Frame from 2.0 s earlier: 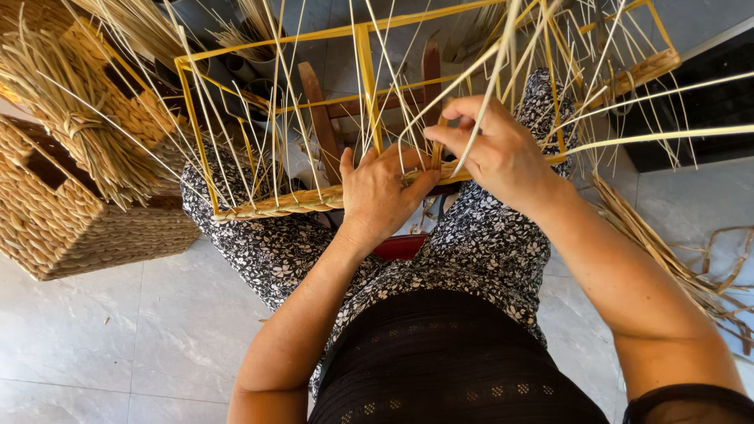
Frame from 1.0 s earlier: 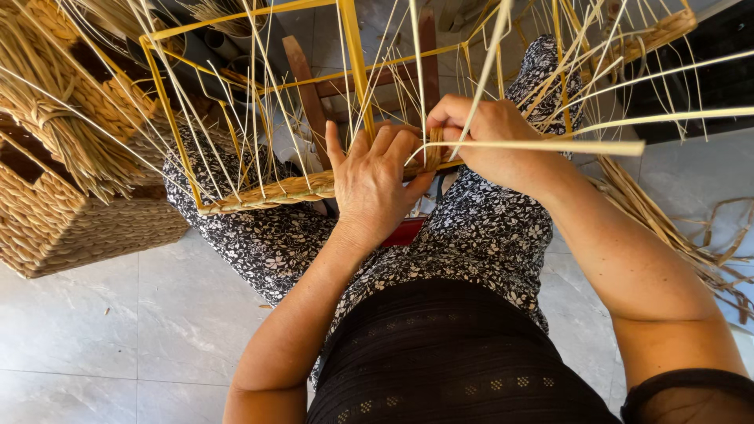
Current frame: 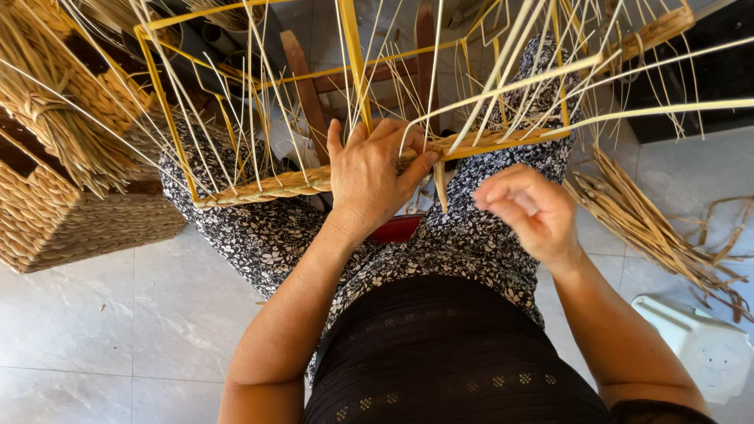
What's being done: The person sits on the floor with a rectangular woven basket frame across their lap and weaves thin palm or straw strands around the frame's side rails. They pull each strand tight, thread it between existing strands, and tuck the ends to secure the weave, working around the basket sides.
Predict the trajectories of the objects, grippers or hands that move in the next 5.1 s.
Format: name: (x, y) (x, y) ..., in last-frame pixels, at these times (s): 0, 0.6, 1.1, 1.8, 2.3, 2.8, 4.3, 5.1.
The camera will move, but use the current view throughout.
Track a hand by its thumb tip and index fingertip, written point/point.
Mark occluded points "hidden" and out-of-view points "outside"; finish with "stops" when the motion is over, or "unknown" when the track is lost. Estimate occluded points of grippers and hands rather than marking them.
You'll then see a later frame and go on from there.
short tan straw strand: (441, 186) (468, 175) (453, 167) (433, 127) (433, 139) (432, 138) (464, 170) (449, 122)
left hand: (432, 154)/(415, 154) (434, 158)/(421, 153) (440, 190)/(444, 166) (439, 132)/(432, 124) (436, 164)/(424, 123) (438, 160)/(425, 143) (443, 149)/(447, 143) (441, 141)/(427, 144)
right hand: (494, 195)/(490, 191) (489, 178)/(482, 200) (469, 162)/(458, 174) (459, 127)/(439, 110) (451, 129)/(443, 119) (442, 128)/(438, 119) (470, 181)/(478, 178) (471, 141)/(456, 137)

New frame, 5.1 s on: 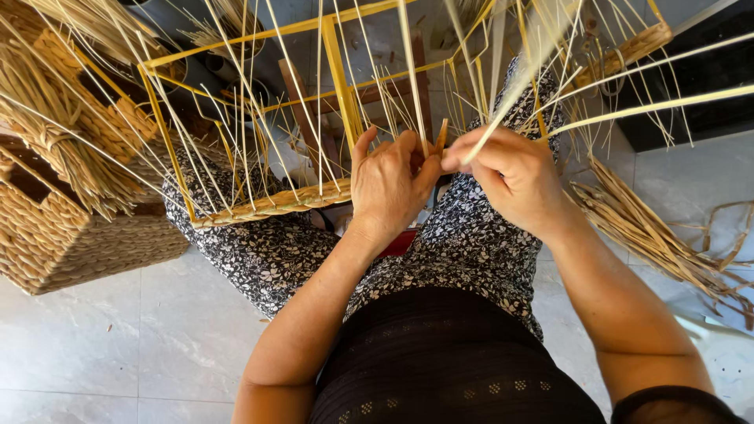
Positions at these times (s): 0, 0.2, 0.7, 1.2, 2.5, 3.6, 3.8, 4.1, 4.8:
yellow wire basket frame with straw spokes: (345, 108) (344, 110) (345, 108) (347, 108) (349, 108) (354, 102) (341, 102) (366, 96) (382, 83)
short tan straw strand: (442, 138) (434, 146) (440, 159) (438, 166) (445, 176) hidden hidden hidden (456, 172)
left hand: (435, 156)/(422, 160) (432, 155)/(419, 154) (437, 180)/(418, 163) (436, 178)/(416, 158) (448, 189)/(446, 164) (479, 135)/(468, 131) (461, 184)/(456, 151) (157, 127)/(145, 120) (116, 147)/(113, 153)
right hand: (464, 155)/(449, 152) (448, 147)/(438, 136) (450, 151)/(443, 144) (444, 161)/(442, 154) (460, 173)/(470, 172) (493, 139)/(490, 123) (500, 128)/(501, 124) (522, 119)/(532, 88) (566, 118)/(566, 112)

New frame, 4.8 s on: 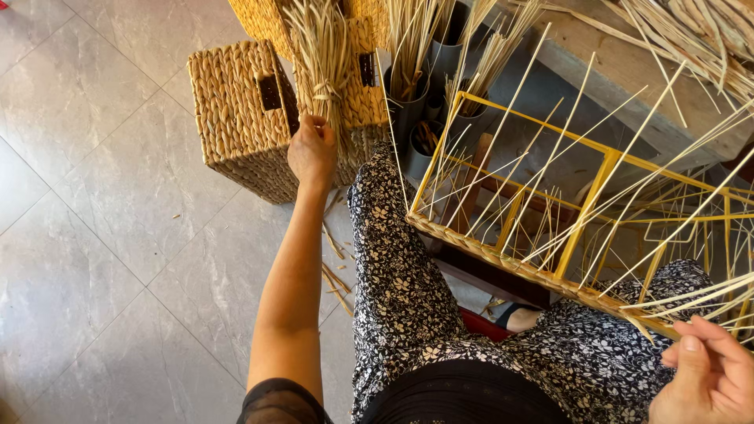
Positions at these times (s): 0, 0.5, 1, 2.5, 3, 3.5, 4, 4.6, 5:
long flat straw strand: hidden (336, 117) (347, 143) (526, 221) (553, 223) (563, 209) (568, 239) (599, 296) outside
left hand: (329, 106)/(321, 108) (344, 134)/(343, 137) (357, 168)/(355, 168) (441, 333)/(444, 324) (444, 323)/(440, 320) (470, 328)/(460, 326) (469, 356)/(459, 350) (446, 386)/(436, 379) (476, 361)/(486, 345)
right hand: (691, 340)/(694, 335) (661, 341)/(659, 333) (607, 337)/(602, 325) (478, 294)/(464, 288) (518, 294)/(503, 281) (501, 293)/(490, 292) (524, 288)/(514, 285) (650, 276)/(635, 272) outside

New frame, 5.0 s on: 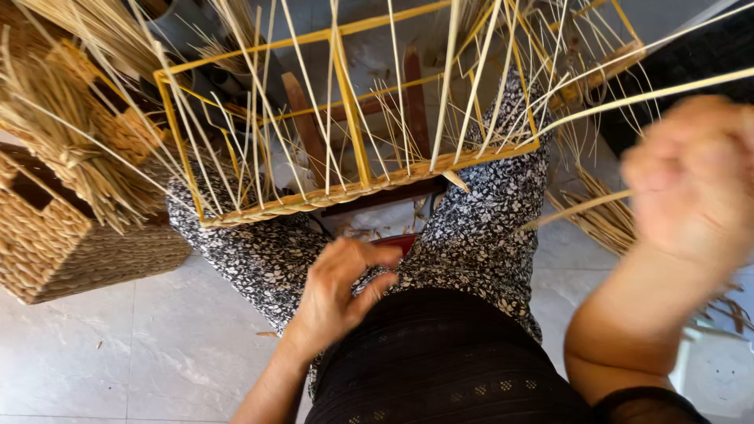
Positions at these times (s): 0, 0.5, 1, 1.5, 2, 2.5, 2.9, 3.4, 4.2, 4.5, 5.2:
long flat straw strand: (601, 201) (522, 192) (542, 186) (537, 164) (572, 185) (492, 189) (398, 71) (430, 106) (426, 119) (430, 98) (409, 117)
left hand: (395, 279)/(393, 262) (426, 187)/(429, 161) (425, 193)/(426, 178) (434, 188)/(430, 176) (434, 175)/(424, 176) (442, 179)/(425, 178) (439, 169)/(428, 175) (439, 172)/(427, 177) (434, 187)/(426, 179) (435, 182)/(420, 180) (438, 178)/(426, 178)
right hand: (691, 148)/(672, 162) (478, 187)/(482, 177) (458, 183)/(469, 176) (444, 184)/(451, 180) (473, 187)/(477, 174) (448, 127)/(438, 130) (452, 136)/(435, 132) (411, 63)/(419, 58) (431, 120)/(430, 121) (431, 153)/(414, 143) (406, 123)/(389, 112)

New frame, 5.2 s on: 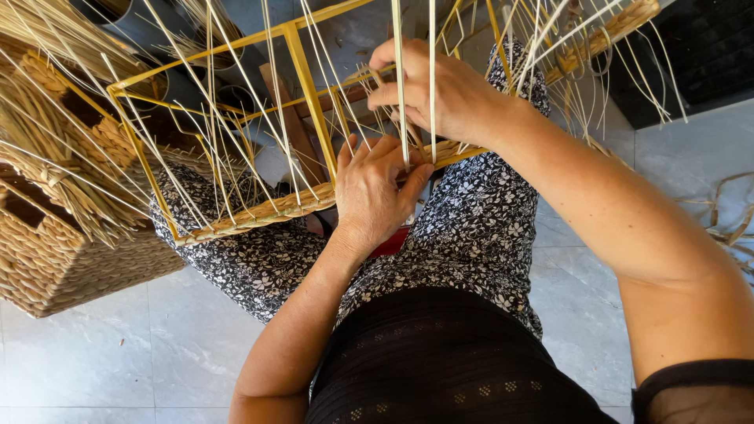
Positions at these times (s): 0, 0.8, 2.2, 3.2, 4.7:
long flat straw strand: (395, 104) (416, 103) (432, 95) (466, 213) (439, 119)
left hand: (429, 167)/(418, 167) (430, 168)/(418, 163) (424, 173)/(403, 143) (425, 162)/(414, 163) (428, 145)/(413, 151)
right hand: (393, 110)/(372, 101) (421, 92)/(417, 98) (420, 116)/(423, 105) (534, 240)/(538, 247) (470, 147)/(448, 137)

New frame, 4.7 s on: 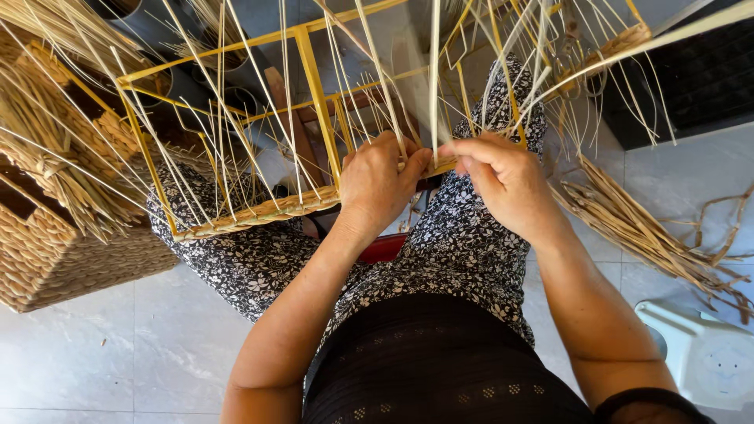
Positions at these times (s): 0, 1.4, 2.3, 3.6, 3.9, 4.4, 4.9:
long flat straw strand: (438, 130) (438, 71) (426, 101) (434, 114) (434, 113) (431, 117) (424, 138)
left hand: (427, 154)/(412, 160) (417, 136)/(419, 130) (419, 153)/(421, 136) (430, 183)/(416, 175) (430, 184)/(415, 171) (429, 179)/(415, 169) (426, 174)/(418, 171)
right hand: (468, 159)/(447, 148) outside (415, 58)/(412, 49) (433, 112)/(431, 117) (435, 111)/(431, 117) (432, 129)/(431, 128) (483, 165)/(479, 152)

